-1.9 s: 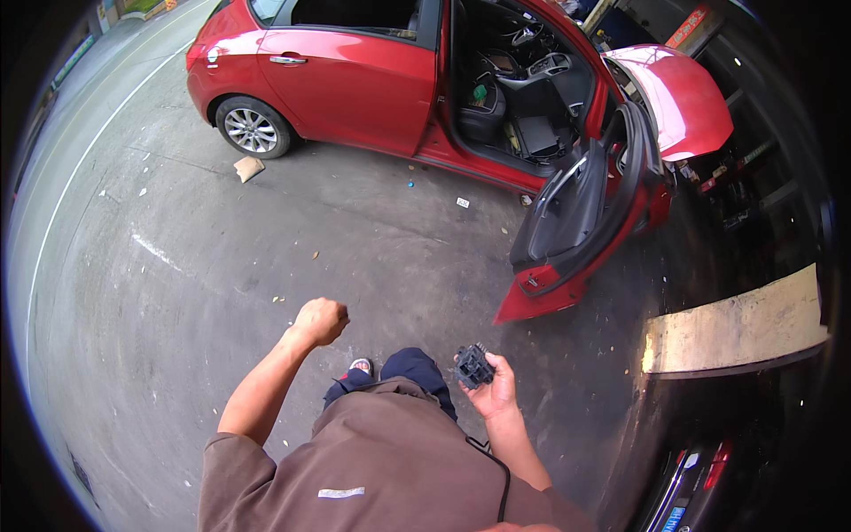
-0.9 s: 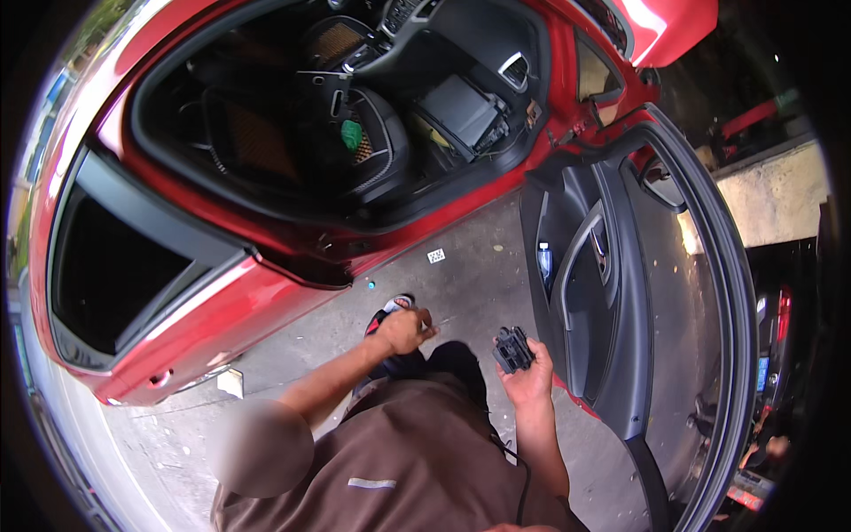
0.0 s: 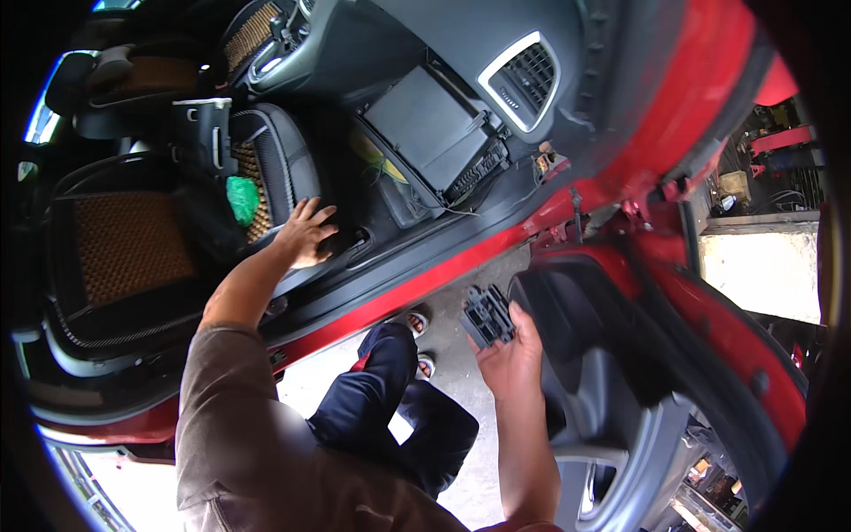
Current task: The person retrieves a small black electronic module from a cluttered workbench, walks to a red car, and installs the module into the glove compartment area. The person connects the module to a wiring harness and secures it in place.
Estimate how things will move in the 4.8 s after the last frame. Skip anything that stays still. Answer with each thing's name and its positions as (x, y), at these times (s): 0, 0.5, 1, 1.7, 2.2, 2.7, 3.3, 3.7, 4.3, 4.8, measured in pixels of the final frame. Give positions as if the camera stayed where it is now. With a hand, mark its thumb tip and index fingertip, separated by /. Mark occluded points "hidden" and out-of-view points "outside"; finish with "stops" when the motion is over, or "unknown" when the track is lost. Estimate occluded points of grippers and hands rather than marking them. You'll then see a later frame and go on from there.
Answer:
black electronic module with finned heat sink: (488, 315) (449, 215) (429, 228) (433, 234) (442, 228) (439, 223) (441, 221) (462, 198) (476, 124) (481, 93)
tan wiring harness with black plug: hidden hidden (455, 29) (467, 55) (454, 47) (452, 50) (463, 46) (473, 48) (465, 39) (457, 37)
left hand: (329, 253)/(335, 230) (317, 253)/(327, 237) (438, 109)/(432, 102) (475, 44)/(486, 56) (473, 39)/(476, 49) (471, 38)/(477, 50) (481, 61)/(478, 51) (486, 70)/(493, 54) (480, 54)/(485, 41) (467, 43)/(472, 32)
right hand: (519, 306)/(493, 296) (464, 202)/(452, 203) (420, 233)/(439, 215) (421, 241)/(442, 224) (431, 232)/(451, 220) (428, 227)/(445, 215) (433, 222)/(449, 214) (460, 195)/(475, 185) (477, 121)/(489, 109) (484, 87)/(492, 79)

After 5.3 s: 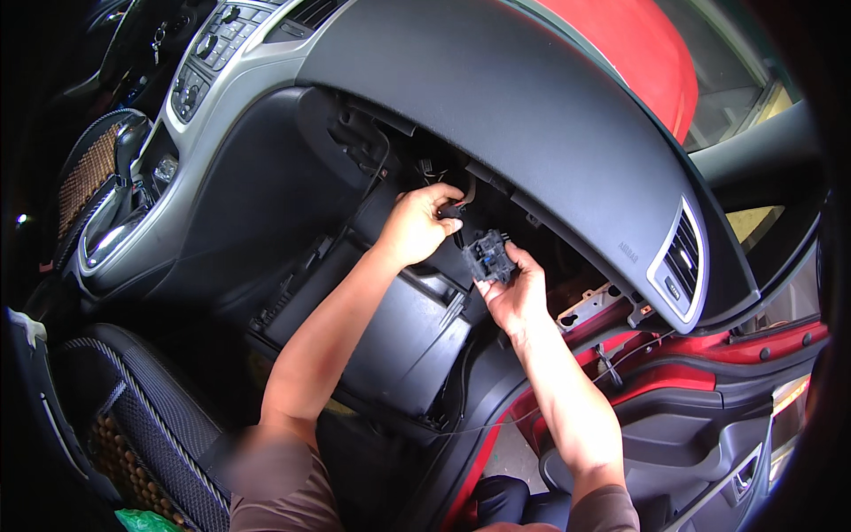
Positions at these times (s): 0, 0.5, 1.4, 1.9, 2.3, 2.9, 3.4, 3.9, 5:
black electronic module with finned heat sink: (488, 257) (483, 255) (483, 244) (476, 238) (461, 223) (450, 225) (417, 220) (412, 208) (406, 200)
tan wiring harness with black plug: (459, 206) (436, 206) (444, 197) (447, 192) (430, 182) (428, 185) (415, 185) (409, 179) (409, 175)
left hand: (458, 217)/(460, 195) (440, 214)/(441, 217) (453, 206)/(455, 201) (457, 207)/(459, 201) (440, 195)/(444, 196) (440, 203)/(440, 188) (416, 232)/(413, 200) (418, 220)/(398, 187) (415, 211)/(395, 187)
right hand: (508, 243)/(496, 240) (500, 247)/(493, 245) (498, 242)/(490, 244) (488, 237)/(481, 237) (477, 218)/(470, 221) (466, 206)/(450, 217) (439, 197)/(418, 226) (427, 181)/(436, 164) (433, 180)/(425, 167)

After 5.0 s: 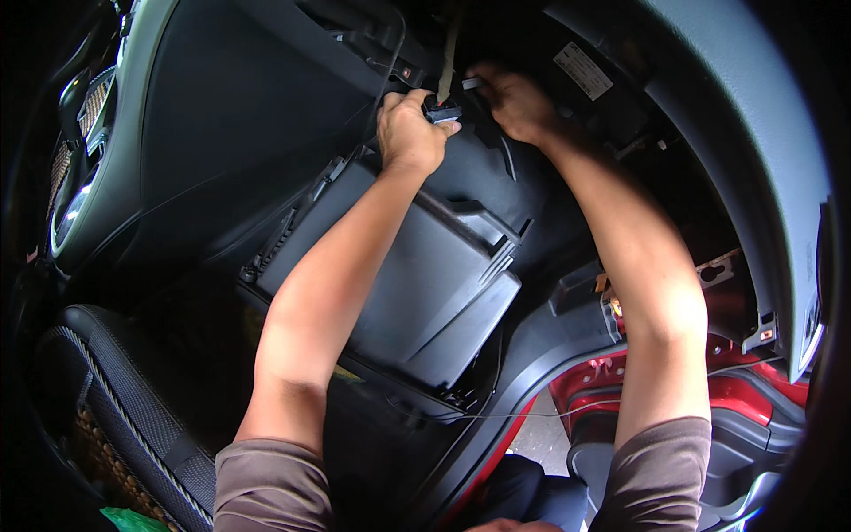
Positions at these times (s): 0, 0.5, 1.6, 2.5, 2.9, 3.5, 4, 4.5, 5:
black electronic module with finned heat sink: (441, 113) (450, 111) (450, 106) (452, 110) (455, 113) (456, 110) (458, 109) (463, 113) (470, 115)
tan wiring harness with black plug: (445, 82) (458, 76) (454, 72) (457, 72) (462, 77) (463, 73) (466, 73) (476, 70) (484, 85)
small gray connector with thin wires: (471, 84) (463, 97) (455, 95) (458, 95) (459, 98) (458, 97) (458, 96) (462, 95) (467, 102)
left hand: (453, 127)/(428, 97) (464, 123)/(429, 93) (471, 121)/(426, 87) (469, 121)/(450, 104) (469, 128)/(441, 100) (475, 125)/(438, 99) (470, 122)/(439, 93) (473, 128)/(456, 104) (478, 127)/(465, 100)
right hand: (478, 90)/(467, 74) (468, 99)/(455, 89) (459, 94)/(459, 78) (461, 101)/(459, 93) (471, 104)/(463, 94) (465, 104)/(465, 99) (469, 103)/(468, 94) (470, 107)/(472, 102) (489, 114)/(480, 102)

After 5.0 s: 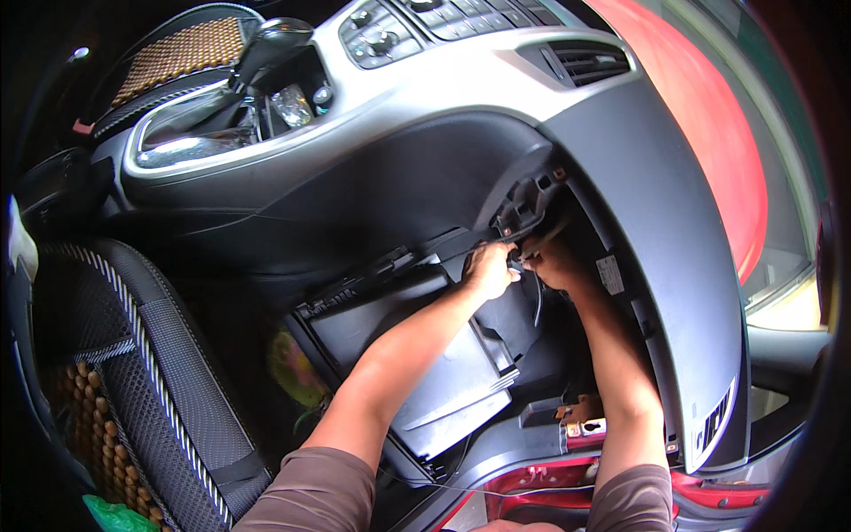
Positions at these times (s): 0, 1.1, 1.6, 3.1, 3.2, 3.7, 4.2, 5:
black electronic module with finned heat sink: (515, 263) (509, 258) (508, 255) (501, 258) (500, 254) (514, 272) (516, 279) (523, 288)
tan wiring harness with black plug: (535, 246) (530, 240) (528, 238) (519, 241) (518, 234) (531, 249) (527, 253) (539, 261)
small gray connector with thin wires: (527, 262) (526, 255) (524, 256) (520, 257) (522, 257) (534, 263) (529, 241) (529, 241)
left hand: (517, 275)/(515, 250) (508, 269)/(507, 248) (507, 267)/(507, 247) (503, 266)/(503, 239) (500, 261)/(497, 235) (505, 285)/(518, 266) (507, 290)/(524, 274) (517, 297)/(535, 279)
right hand: (525, 266)/(523, 254) (526, 261)/(526, 247) (524, 258)/(522, 245) (519, 260)/(518, 251) (524, 261)/(523, 252) (533, 266)/(534, 244) (537, 289)/(542, 265) (529, 302)/(534, 276)

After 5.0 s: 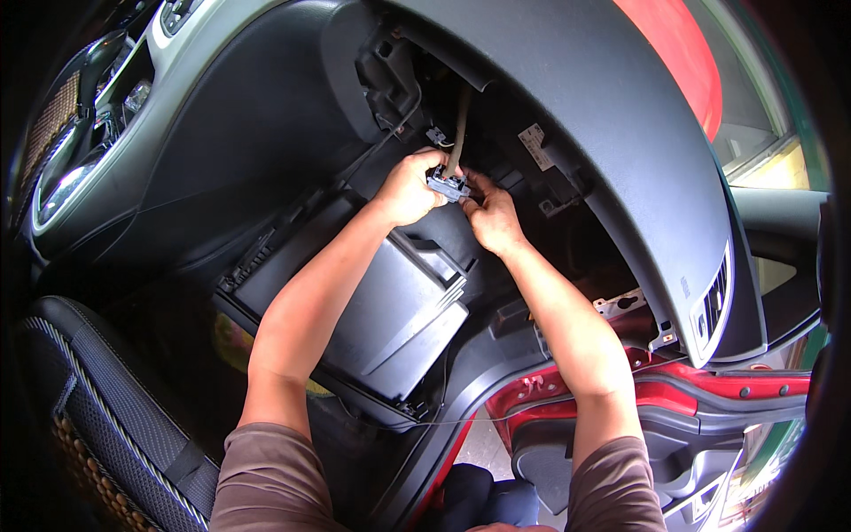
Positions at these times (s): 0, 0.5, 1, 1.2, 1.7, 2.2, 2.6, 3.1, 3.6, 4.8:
black electronic module with finned heat sink: (449, 188) (442, 184) (453, 190) (458, 191) (462, 195) (483, 203) (484, 203) (483, 205) (488, 204) (479, 195)
tan wiring harness with black plug: (456, 154) (438, 149) (424, 145) (426, 143) (428, 143) (450, 155) (452, 154) (455, 158) (457, 156) (466, 158)
left hand: (444, 199)/(457, 175) (439, 203)/(450, 175) (431, 203)/(450, 163) (432, 203)/(453, 162) (435, 197)/(461, 164) (463, 211)/(471, 169) (469, 212)/(472, 169) (467, 215)/(472, 174) (466, 185)/(473, 168) (460, 195)/(465, 177)
right hand: (461, 202)/(460, 172) (462, 205)/(466, 177) (454, 214)/(477, 185) (452, 214)/(478, 189) (451, 220)/(482, 177) (470, 220)/(497, 187) (473, 220)/(500, 192) (470, 226)/(495, 180) (480, 217)/(505, 177) (451, 211)/(466, 189)

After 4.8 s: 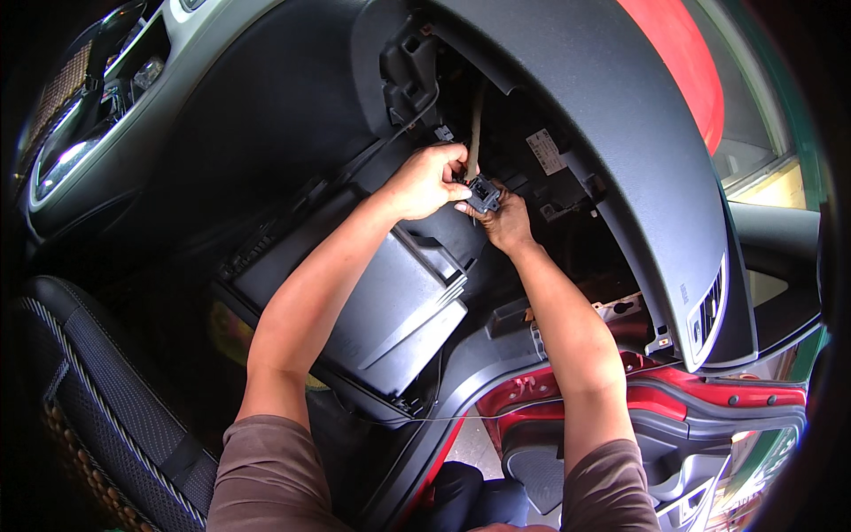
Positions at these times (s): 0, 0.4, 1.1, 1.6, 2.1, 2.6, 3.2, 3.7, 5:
black electronic module with finned heat sink: (483, 196) (464, 196) (458, 206) (465, 184) (463, 184) (463, 189) (461, 186) (467, 196) (461, 196)
left hand: (465, 194)/(471, 177) (457, 207)/(469, 172) (465, 225)/(477, 194) (467, 197)/(481, 168) (465, 199)/(477, 168) (463, 205)/(474, 171) (461, 204)/(472, 170) (470, 214)/(472, 182) (467, 212)/(452, 174)
right hand: (454, 210)/(469, 189) (441, 218)/(448, 202) (460, 300)/(470, 264) (375, 445)/(375, 433) (371, 442)/(372, 434) stops

